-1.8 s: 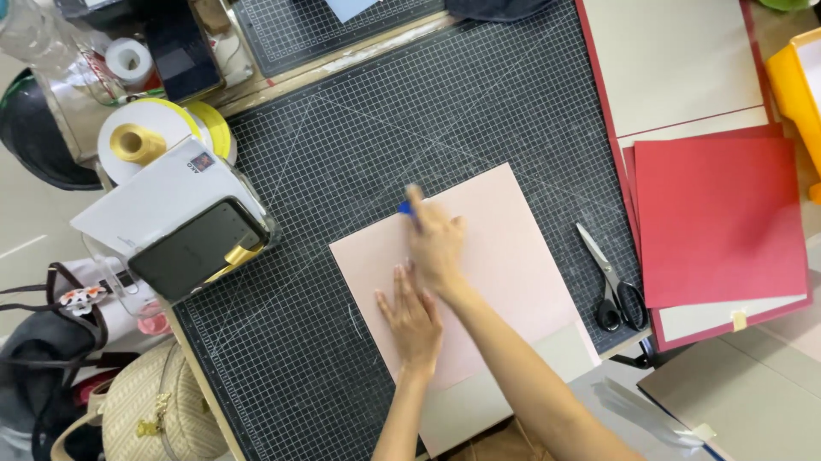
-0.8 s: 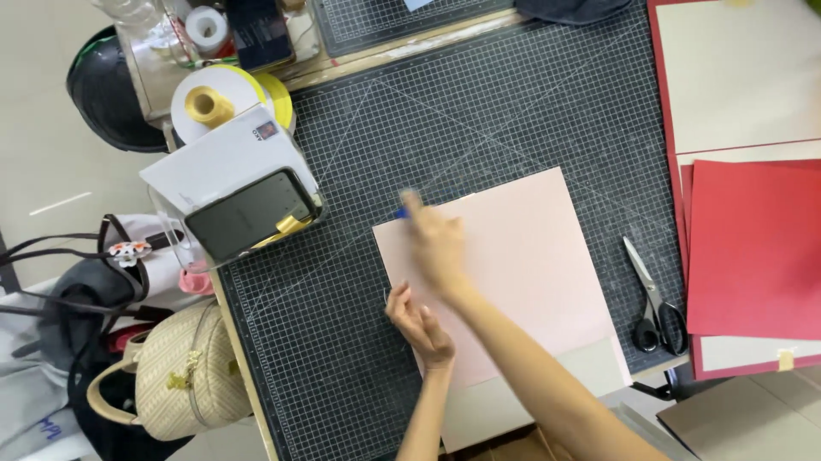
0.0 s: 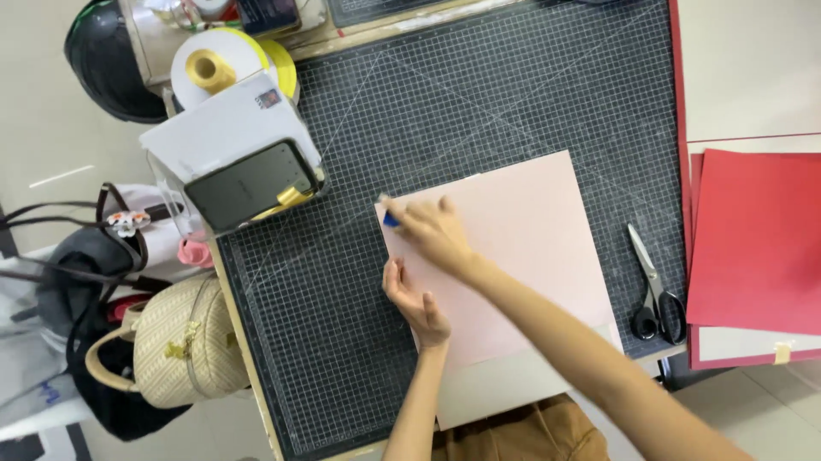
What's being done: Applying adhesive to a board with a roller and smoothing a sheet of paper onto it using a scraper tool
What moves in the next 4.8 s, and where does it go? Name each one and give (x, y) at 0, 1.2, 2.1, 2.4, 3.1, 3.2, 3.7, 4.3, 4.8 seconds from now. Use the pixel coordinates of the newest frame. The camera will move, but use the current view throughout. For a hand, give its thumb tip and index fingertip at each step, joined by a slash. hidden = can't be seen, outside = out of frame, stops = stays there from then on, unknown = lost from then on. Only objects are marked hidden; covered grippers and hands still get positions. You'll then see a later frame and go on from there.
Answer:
blue plastic scraper: (393, 218) (441, 317) (465, 237) (468, 236) (463, 234) (458, 188) (503, 186) (575, 224) (575, 166)
left hand: (428, 293)/(396, 264) (533, 395)/(559, 393) (528, 400)/(555, 393) stops
right hand: (394, 227)/(384, 202) (458, 314)/(429, 315) (488, 234)/(459, 225) (485, 234)/(463, 225) (489, 230)/(459, 223) (457, 192)/(452, 172) (516, 190)/(500, 169) (568, 228)/(571, 208) (565, 171)/(574, 142)

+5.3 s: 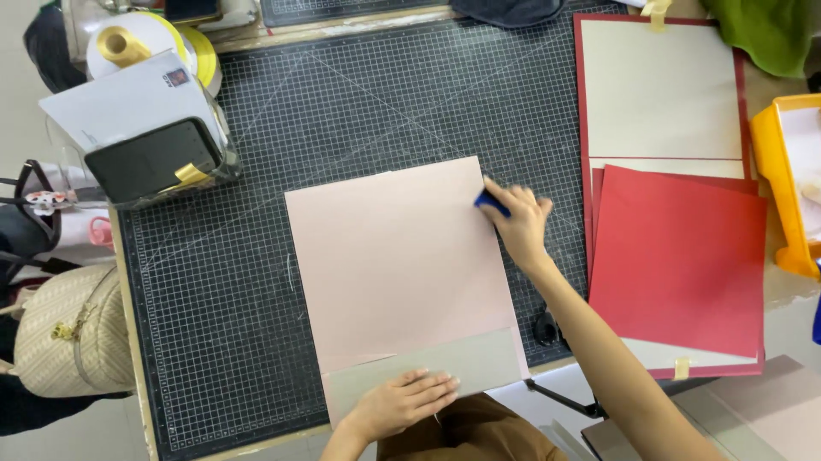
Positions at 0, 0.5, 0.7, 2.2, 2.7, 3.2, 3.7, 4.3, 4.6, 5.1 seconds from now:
blue plastic scraper: (491, 202) (507, 282) (500, 237) (498, 301) (434, 314) (339, 360) (381, 326) (309, 356) stops
left hand: (426, 402)/(454, 394) (425, 396)/(453, 392) (423, 397)/(453, 393) (424, 404)/(441, 400) (368, 429)/(380, 423) (359, 426)/(359, 431) (361, 428)/(364, 426) (350, 438)/(361, 430) (362, 423)/(360, 427) (357, 415)/(361, 419)
right hand: (484, 205)/(487, 180) (505, 287)/(502, 269) (494, 241)/(493, 219) (488, 303)/(506, 285) (433, 318)/(440, 308) (338, 365)/(335, 353) (383, 331)/(383, 318) (308, 359)/(304, 343) (308, 358)/(304, 347) (312, 363)/(307, 351)

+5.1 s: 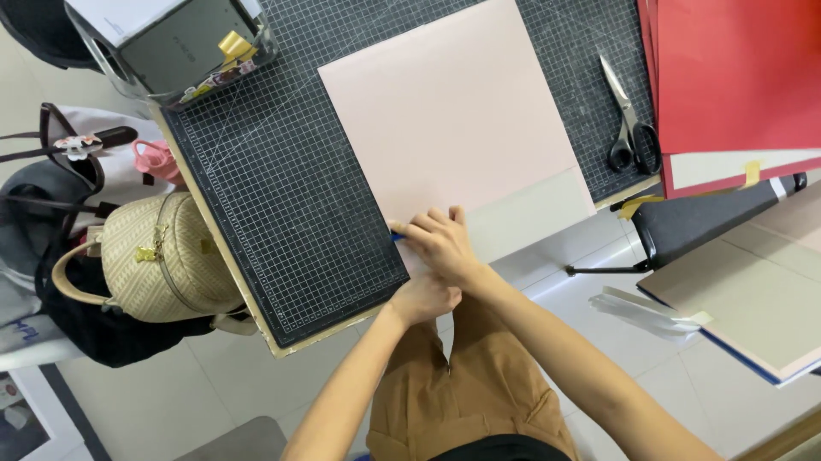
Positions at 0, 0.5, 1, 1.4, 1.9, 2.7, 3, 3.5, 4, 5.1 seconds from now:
blue plastic scraper: (399, 234) (435, 217) (546, 173) (564, 172) (552, 174) (499, 195) (560, 147) (554, 155) (503, 178) (410, 216)
left hand: (445, 288)/(449, 292) (451, 295)/(452, 297) (457, 292)/(457, 292) (457, 294)/(458, 293) (448, 295)/(455, 287) (460, 297)/(468, 288) (472, 285)/(480, 290) (491, 271)/(508, 271) (489, 274)/(502, 274) (490, 270)/(497, 274)
right hand: (400, 237)/(393, 225) (441, 220)/(433, 210) (535, 175)/(550, 160) (553, 175)/(568, 164) (548, 182)/(560, 161) (494, 202)/(500, 181) (557, 155)/(555, 134) (556, 161)/(552, 146) (505, 186)/(500, 171) (408, 220)/(400, 215)

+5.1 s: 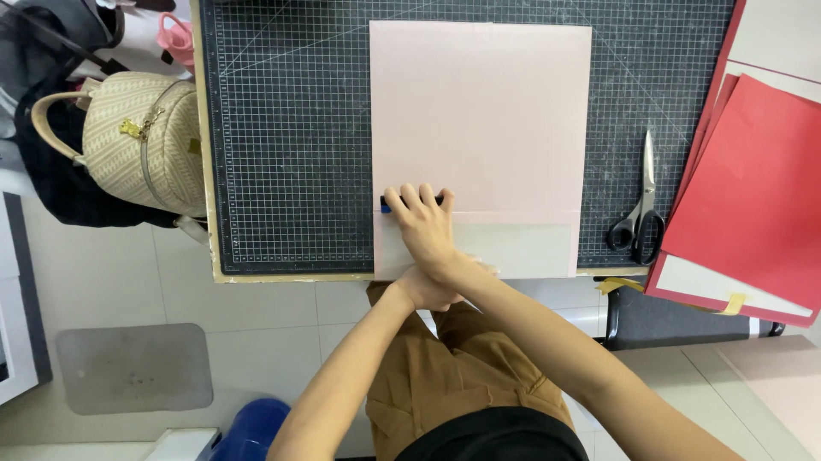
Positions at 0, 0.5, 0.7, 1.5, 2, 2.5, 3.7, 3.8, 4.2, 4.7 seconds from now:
blue plastic scraper: (400, 202) (371, 205) (512, 188) (581, 217) (529, 218) (448, 220) (426, 182) (514, 180) (470, 191) (381, 196)
right hand: (397, 205)/(391, 197) (366, 211)/(362, 192) (515, 187)/(501, 179) (581, 230)/(563, 215) (533, 233)/(512, 218) (450, 234)/(429, 217) (435, 183)/(419, 171) (504, 190)/(499, 162) (466, 196)/(455, 204) (378, 193)/(380, 198)

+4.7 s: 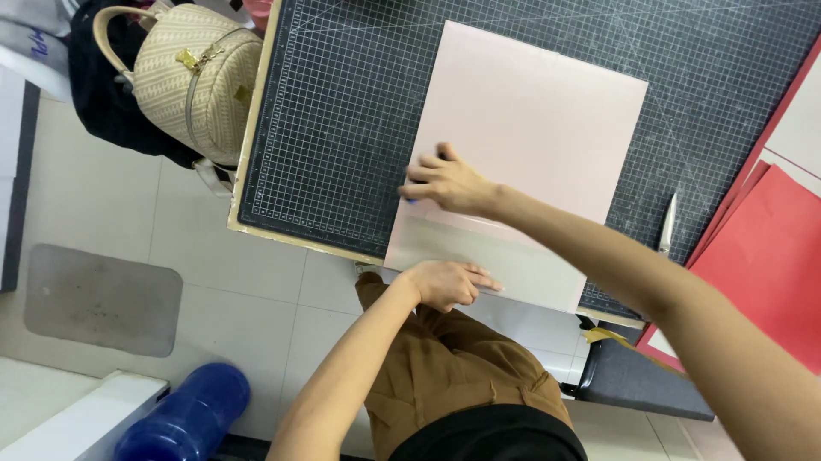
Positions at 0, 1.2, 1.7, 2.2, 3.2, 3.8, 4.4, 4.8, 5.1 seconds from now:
blue plastic scraper: (414, 192) (429, 201) (426, 201) (562, 236) (502, 239) (544, 258) (445, 217) (461, 218) (428, 212)
left hand: (459, 296)/(463, 305) (461, 295)/(464, 304) (465, 298)/(465, 307) (458, 297)/(458, 307) (483, 225)/(490, 228) (484, 151)/(500, 94) stops
right hand: (413, 188)/(413, 194) (430, 199)/(431, 199) (432, 193)/(419, 200) (568, 231)/(560, 235) (495, 245)/(510, 226) (544, 255)/(568, 251) (445, 228)/(452, 215) (460, 225)/(471, 216) (425, 219)/(439, 205)

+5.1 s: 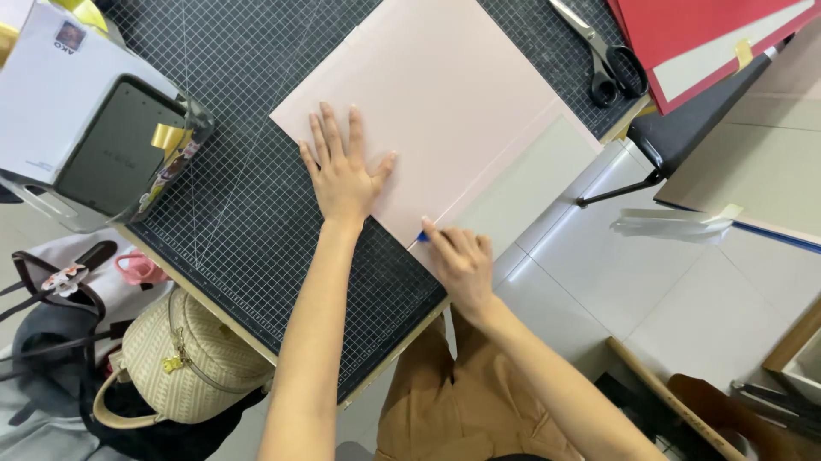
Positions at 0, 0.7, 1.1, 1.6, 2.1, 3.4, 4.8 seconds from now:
blue plastic scraper: (425, 237) (421, 237) (427, 250) (481, 187) (482, 178) (563, 99) (547, 145)
right hand: (429, 243)/(425, 225) (422, 241)/(415, 227) (422, 255)/(407, 251) (486, 192)/(485, 184) (483, 186)/(485, 179) (562, 106)/(572, 81) (546, 158)/(536, 129)

